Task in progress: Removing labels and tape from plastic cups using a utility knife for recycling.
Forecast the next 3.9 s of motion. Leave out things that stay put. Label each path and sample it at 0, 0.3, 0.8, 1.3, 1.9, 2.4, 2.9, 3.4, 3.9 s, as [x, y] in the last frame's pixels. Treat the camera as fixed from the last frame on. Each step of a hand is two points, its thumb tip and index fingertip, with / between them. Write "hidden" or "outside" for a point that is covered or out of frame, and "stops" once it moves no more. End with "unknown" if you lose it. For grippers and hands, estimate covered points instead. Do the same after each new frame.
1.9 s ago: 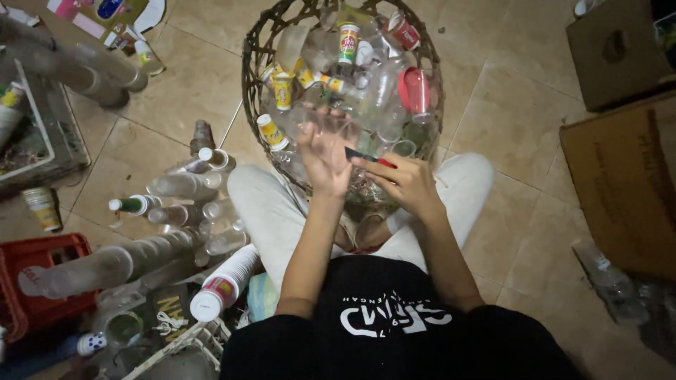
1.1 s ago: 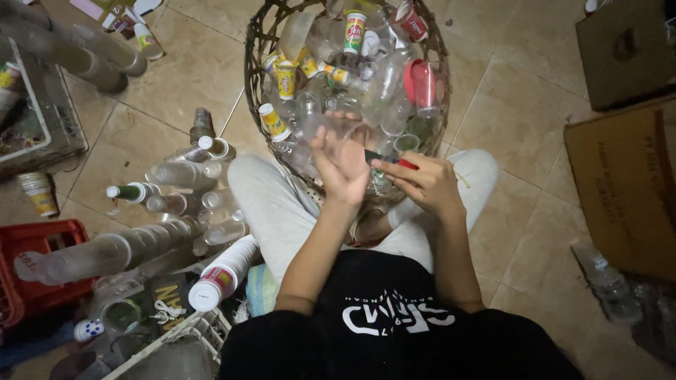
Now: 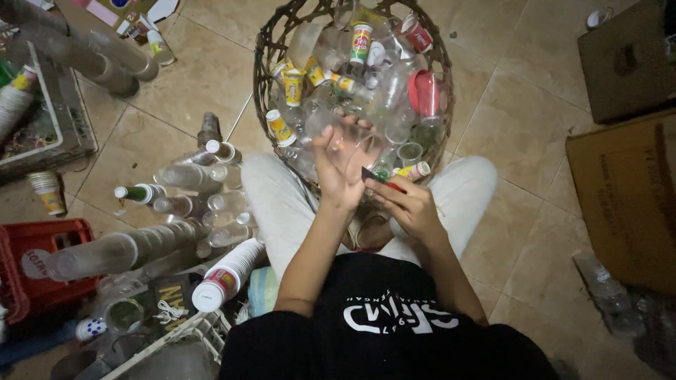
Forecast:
clear plastic cup: [344, 140] [348, 143] [367, 158] [359, 149] [361, 157] [361, 158] [355, 155] [337, 121] [325, 126]
red utility knife: [386, 183] [395, 176] [416, 161] [394, 186] [406, 173] [407, 174] [385, 188] [384, 138] [376, 158]
left hand: [328, 128]/[339, 111] [331, 132]/[342, 119] [355, 136]/[368, 138] [341, 127]/[355, 134] [351, 138]/[362, 134] [346, 144]/[360, 144] [339, 140]/[350, 139] [328, 108]/[336, 115] [303, 119]/[318, 97]
right hand: [376, 200]/[367, 184] [385, 191]/[377, 175] [404, 176]/[397, 161] [391, 202]/[380, 189] [396, 186]/[387, 172] [399, 187]/[391, 176] [381, 202]/[371, 192] [385, 159]/[372, 143] [372, 176]/[362, 162]

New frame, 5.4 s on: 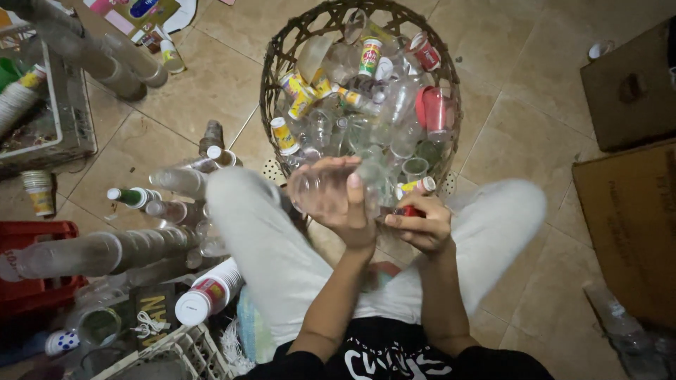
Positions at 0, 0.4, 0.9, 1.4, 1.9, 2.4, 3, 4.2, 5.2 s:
clear plastic cup: [334, 191] [334, 200] [332, 202] [333, 198] [339, 204] [347, 203] [333, 183] [349, 203] [356, 205]
left hand: [355, 176]/[301, 163] [346, 182]/[294, 175] [343, 192]/[291, 181] [342, 189]/[302, 177] [357, 193]/[305, 175] [367, 196]/[319, 175] [335, 190]/[300, 160] [378, 195]/[313, 181] [378, 223]/[330, 178]
right hand: [398, 234]/[386, 221] [387, 233]/[377, 218] [392, 233]/[383, 223] [387, 228]/[401, 212] [394, 227]/[402, 218] [400, 217]/[407, 210] [382, 218]/[383, 200] [395, 216]/[397, 206] [404, 218]/[400, 209]

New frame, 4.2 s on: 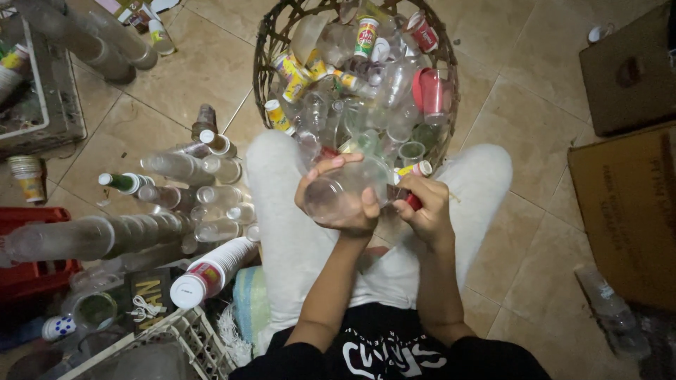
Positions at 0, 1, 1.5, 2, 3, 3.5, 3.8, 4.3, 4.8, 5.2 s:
clear plastic cup: [346, 191] [354, 193] [348, 172] [345, 183] [347, 175] [345, 168] [346, 169] [345, 157] [345, 181] [350, 187]
left hand: [376, 183]/[309, 168] [376, 212]/[327, 165] [343, 186]/[314, 137] [363, 172]/[302, 155] [362, 175]/[317, 140] [363, 170]/[324, 138] [362, 167]/[326, 138] [349, 156]/[315, 127] [371, 171]/[310, 153] [379, 175]/[313, 158]

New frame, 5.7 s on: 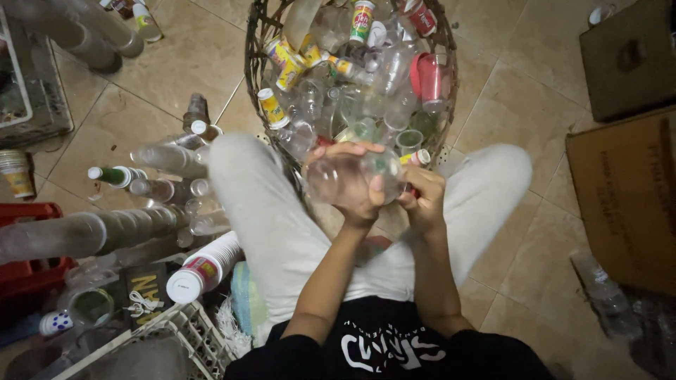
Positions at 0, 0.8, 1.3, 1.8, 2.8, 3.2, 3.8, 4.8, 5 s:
clear plastic cup: [353, 179] [352, 188] [347, 174] [343, 175] [332, 164] [331, 167] [332, 175] [340, 164] [340, 165]
red utility knife: [411, 191] [409, 195] [406, 195] [403, 191] [396, 189] stops
left hand: [384, 177]/[321, 148] [388, 205]/[330, 156] [380, 198]/[324, 138] [367, 195]/[312, 144] [347, 164]/[305, 136] [356, 164]/[317, 144] [364, 180]/[306, 148] [369, 154]/[313, 135] [371, 156]/[312, 135]
right hand: [397, 199]/[401, 193] [400, 203]/[401, 197] [388, 202]/[397, 195] [385, 199]/[390, 193] [377, 193]/[396, 194] [374, 194]/[389, 192] [376, 194]/[388, 193] [381, 187]/[390, 189] [378, 188]/[387, 190]

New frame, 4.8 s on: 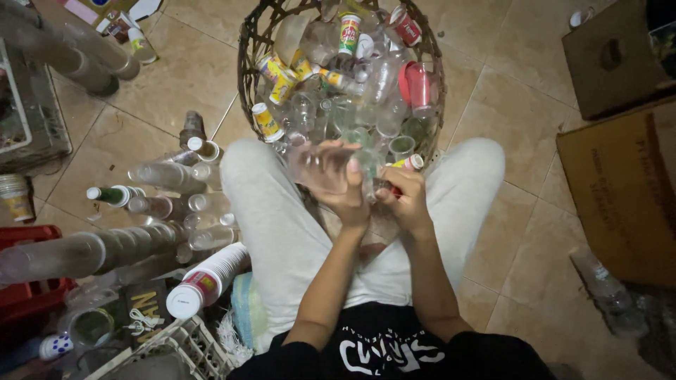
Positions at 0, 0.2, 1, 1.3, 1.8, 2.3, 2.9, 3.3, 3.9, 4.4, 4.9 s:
clear plastic cup: [333, 170] [333, 171] [342, 176] [336, 171] [337, 174] [333, 167] [338, 166] [337, 162] [331, 155] [335, 157] [321, 150]
red utility knife: [392, 189] [390, 190] [394, 183] [389, 188] [389, 185] [383, 186] [391, 183] [403, 185] [403, 186] [407, 181] [392, 171]
left hand: [360, 159]/[305, 143] [362, 161]/[303, 144] [370, 172]/[316, 148] [359, 167]/[309, 142] [357, 172]/[315, 149] [345, 166]/[310, 138] [358, 171]/[314, 140] [352, 164]/[333, 130] [328, 156]/[321, 125] [353, 161]/[326, 125] [332, 153]/[294, 123]
right hand: [375, 190]/[384, 193] [372, 192]/[382, 193] [383, 182]/[387, 189] [376, 189]/[380, 193] [383, 188]/[379, 195] [355, 202]/[363, 173] [371, 173]/[375, 189] [383, 175]/[380, 189] [378, 183]/[382, 180] [382, 178]/[379, 172] [369, 170]/[372, 166]

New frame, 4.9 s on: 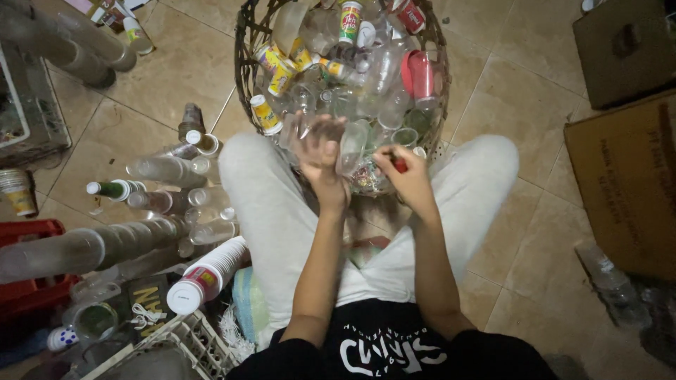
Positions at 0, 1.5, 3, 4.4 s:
clear plastic cup: [325, 140] [352, 143] [341, 153] [335, 167]
red utility knife: [397, 161] [387, 177] [400, 176] [398, 187]
left hand: [337, 143]/[297, 112] [366, 145]/[347, 134] [380, 159]/[320, 146] [380, 171]/[316, 139]
right hand: [373, 160]/[376, 156] [367, 187]/[364, 178] [385, 173]/[381, 165] [386, 182]/[380, 170]

